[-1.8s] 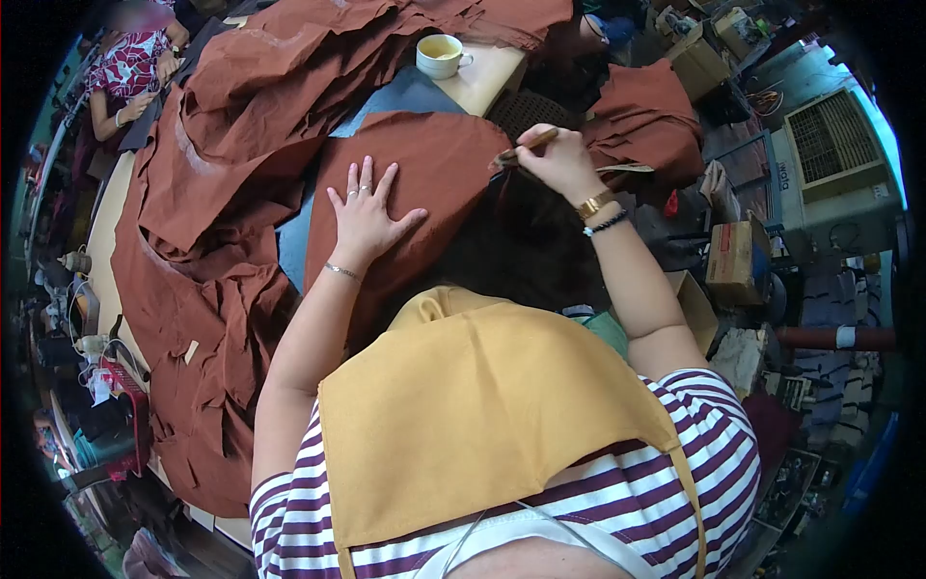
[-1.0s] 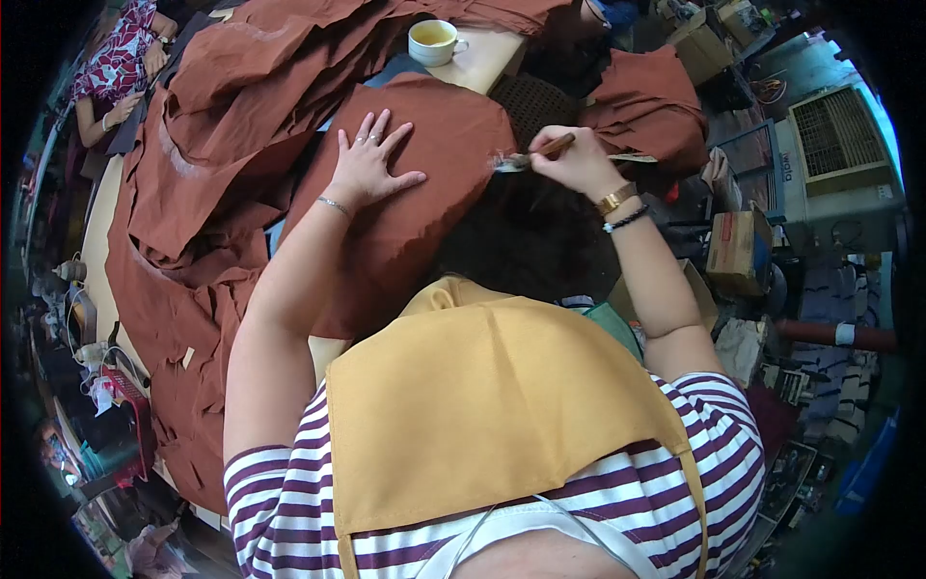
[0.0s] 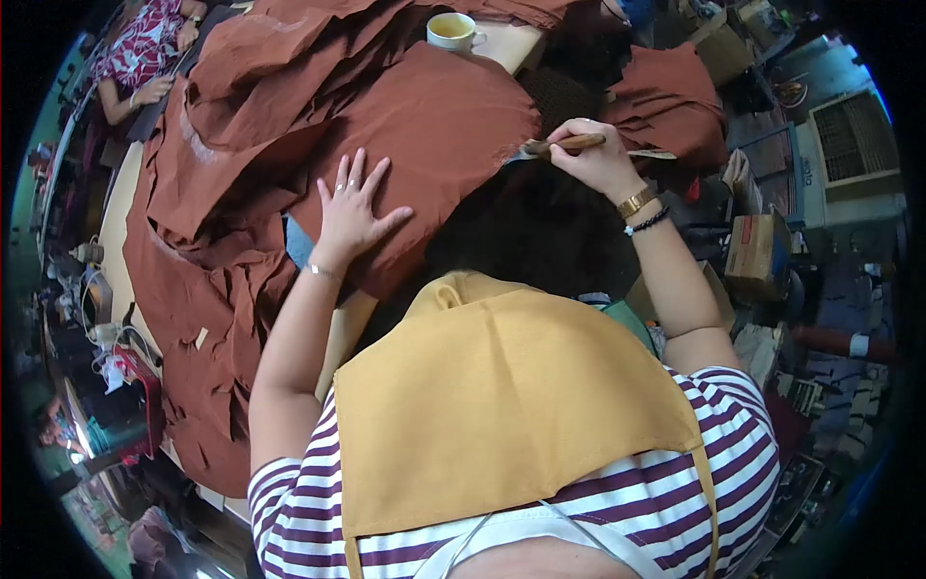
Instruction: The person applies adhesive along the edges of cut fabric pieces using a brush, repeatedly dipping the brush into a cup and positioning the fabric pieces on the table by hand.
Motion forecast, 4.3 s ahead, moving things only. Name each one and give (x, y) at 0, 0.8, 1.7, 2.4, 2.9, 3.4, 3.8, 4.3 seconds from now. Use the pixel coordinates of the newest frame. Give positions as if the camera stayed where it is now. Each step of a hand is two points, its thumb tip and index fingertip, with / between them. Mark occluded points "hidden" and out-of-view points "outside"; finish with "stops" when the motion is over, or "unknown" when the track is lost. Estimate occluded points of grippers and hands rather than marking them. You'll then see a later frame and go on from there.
wooden-handled glue brush: (558, 145) (484, 179) (458, 200) (430, 212) (408, 236) (561, 159) (631, 154) (642, 167)
rust-brown cut fabric piece: (427, 152) hidden (409, 165) (417, 165) (412, 153) (416, 145) (433, 21) outside
right hand: (554, 148)/(556, 141) (477, 187)/(479, 179) (451, 208)/(450, 199) (426, 220)/(423, 211) (407, 243)/(401, 238) (557, 156)/(553, 154) (630, 151)/(628, 146) (641, 163)/(638, 158)

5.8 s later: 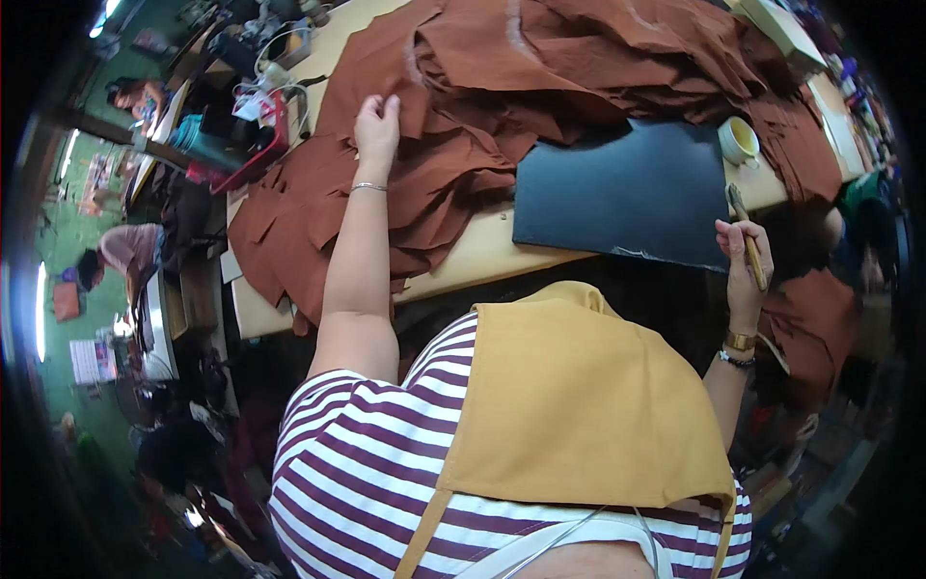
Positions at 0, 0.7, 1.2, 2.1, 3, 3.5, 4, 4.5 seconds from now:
wooden-handled glue brush: (745, 234) (746, 245) (780, 278) (820, 333) (756, 240) (767, 141) (776, 134) (798, 195)
rust-brown cut fabric piece: (412, 152) (601, 192) (625, 232) (700, 280) (640, 219) (644, 210) (644, 202) (637, 207)
left hand: (397, 99)/(388, 102) (603, 262)/(619, 208) (548, 248)/(560, 234) (616, 232)/(608, 239) (591, 172)/(583, 154) (624, 229)/(628, 180) (627, 243)/(623, 185) (621, 229)/(628, 175)
right hand: (735, 226)/(731, 226) (708, 243)/(731, 239) (755, 262)/(772, 269) (810, 298)/(818, 316) (731, 230)/(746, 237) (760, 138)/(762, 136) (775, 127)/(772, 130) (786, 189)/(783, 179)

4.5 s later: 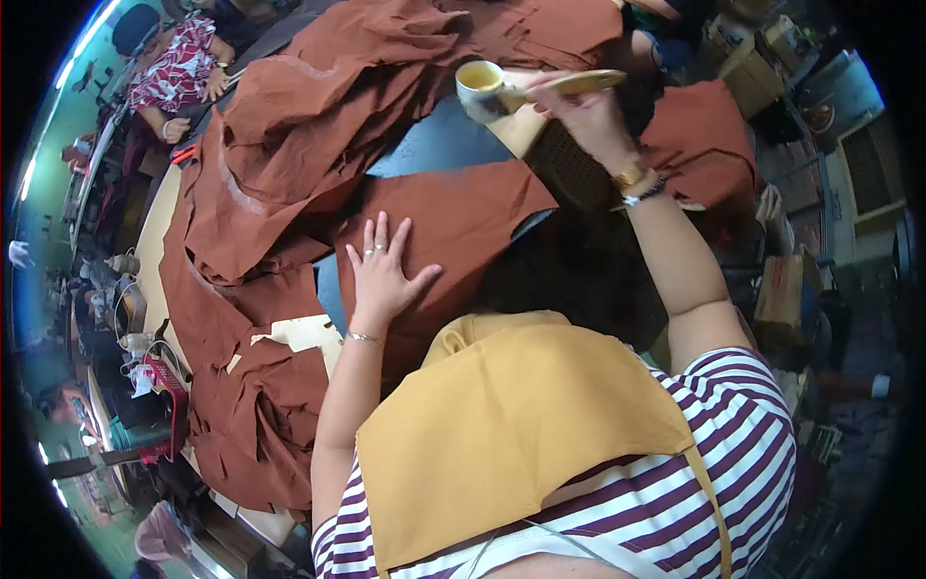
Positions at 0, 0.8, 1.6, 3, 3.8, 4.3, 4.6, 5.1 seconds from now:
wooden-handled glue brush: (557, 87) (581, 207) (552, 223) (534, 238) (550, 250) (468, 284) (457, 287) (477, 289)
right hand: (537, 96)/(530, 88) (573, 210)/(576, 202) (546, 232)/(546, 223) (529, 245)/(530, 238) (538, 253)/(541, 246) (466, 287)/(466, 280) (452, 295)/(453, 286) (475, 297)/(474, 288)

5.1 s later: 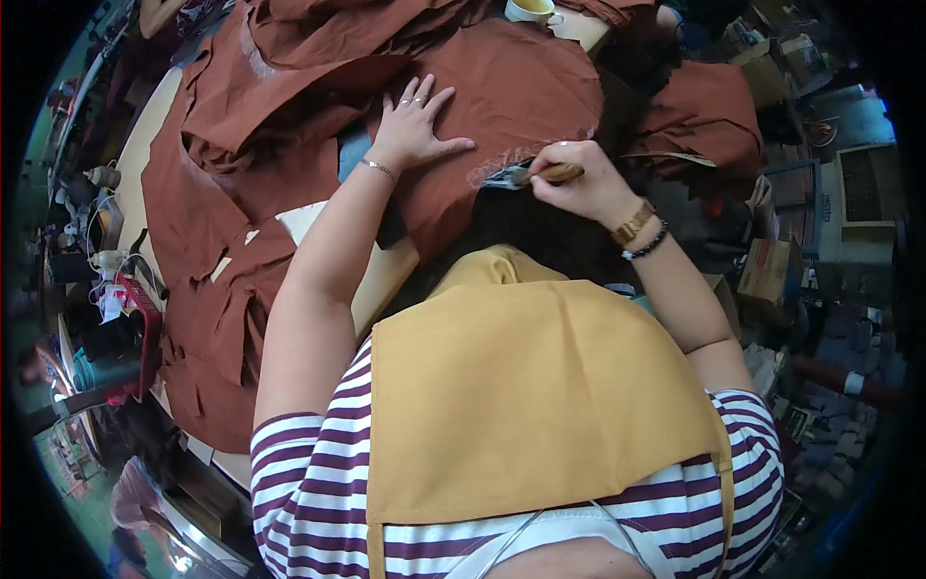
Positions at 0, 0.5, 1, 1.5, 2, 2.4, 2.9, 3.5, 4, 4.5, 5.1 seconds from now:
wooden-handled glue brush: (541, 174) (508, 178) (652, 164) (728, 186) (691, 147) (613, 78) (570, 71) (609, 75) (596, 85) (653, 87) (611, 72)
rust-brown cut fabric piece: (499, 116) (508, 108) (515, 101) hidden outside hidden hidden hidden hidden hidden hidden
rust-brown cut fabric piece: hidden hidden hidden hidden hidden (239, 333) (260, 321) (230, 254) (260, 247) (251, 220) (247, 111)
right hand: (538, 182)/(537, 173) (503, 187)/(503, 178) (647, 162)/(645, 160) (728, 183)/(724, 179) (689, 145)/(686, 140) (616, 74)/(604, 66) (564, 70)/(551, 67) (602, 70)/(583, 67) (589, 85)/(574, 82) (646, 87)/(632, 77) (601, 78)/(593, 72)

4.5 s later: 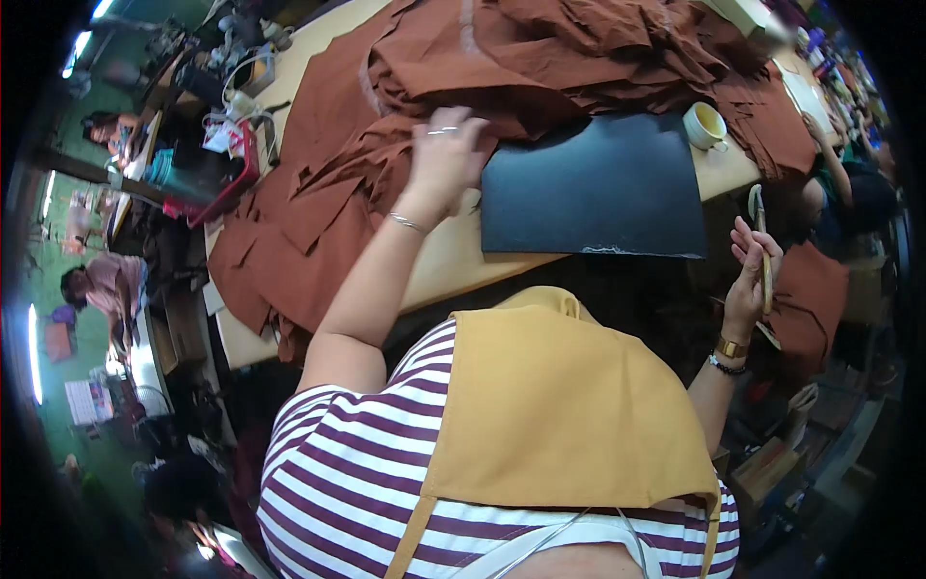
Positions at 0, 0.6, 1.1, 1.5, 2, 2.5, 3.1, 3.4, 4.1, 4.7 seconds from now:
wooden-handled glue brush: (762, 249) (737, 220) (703, 144) (732, 197) (823, 208) (827, 356) (840, 432) (791, 297) (735, 119) (749, 121)
rust-brown cut fabric piece: (405, 159) (470, 84) (714, 61) (773, 82) (857, 250) (777, 311) (738, 375) (693, 306) (658, 212) (658, 211)
left hand: (480, 150)/(482, 120) outside outside unknown
right hand: (757, 246)/(751, 232) (727, 220)/(723, 212) (648, 156)/(695, 136) (659, 172)/(727, 185) (770, 225)/(815, 204) (808, 338)/(815, 354) (823, 400)/(828, 420) (768, 292)/(781, 293) (722, 119)/(727, 119) (747, 114)/(744, 120)

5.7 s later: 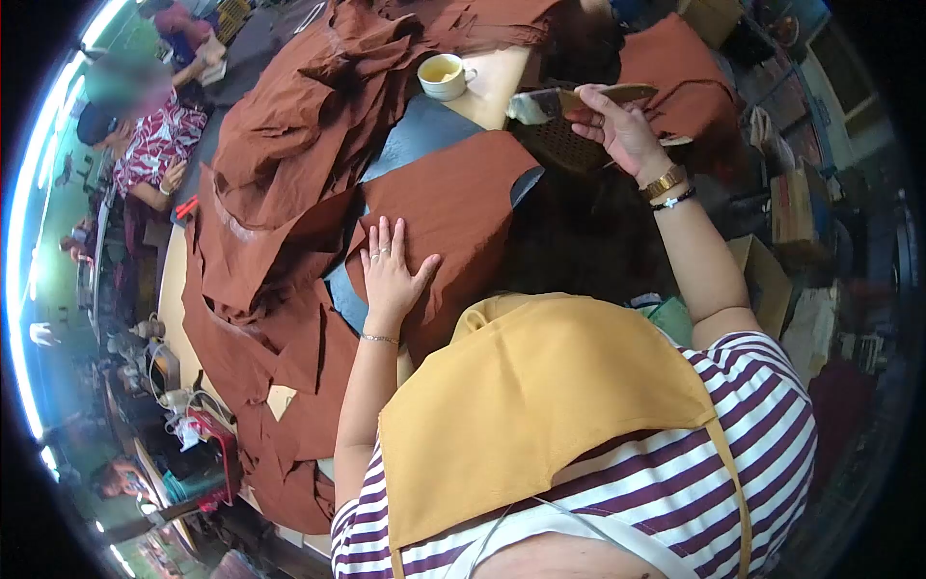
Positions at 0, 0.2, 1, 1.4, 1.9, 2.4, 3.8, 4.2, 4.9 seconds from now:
wooden-handled glue brush: (579, 100) (573, 148) (576, 152) (550, 155) (543, 172) (536, 169) (501, 237) (498, 245) (485, 277)
rust-brown cut fabric piece: (441, 224) (442, 225) (443, 228) (444, 226) (447, 213) (436, 208) (434, 221) (435, 208) (442, 205)
right hand: (590, 93)/(579, 90) (566, 148)/(564, 144) (570, 155)/(576, 152) (543, 165)/(545, 160) (535, 181)/(540, 175) (530, 175)/(532, 170) (496, 241)/(497, 236) (490, 253)/(494, 245) (481, 284)/(478, 277)

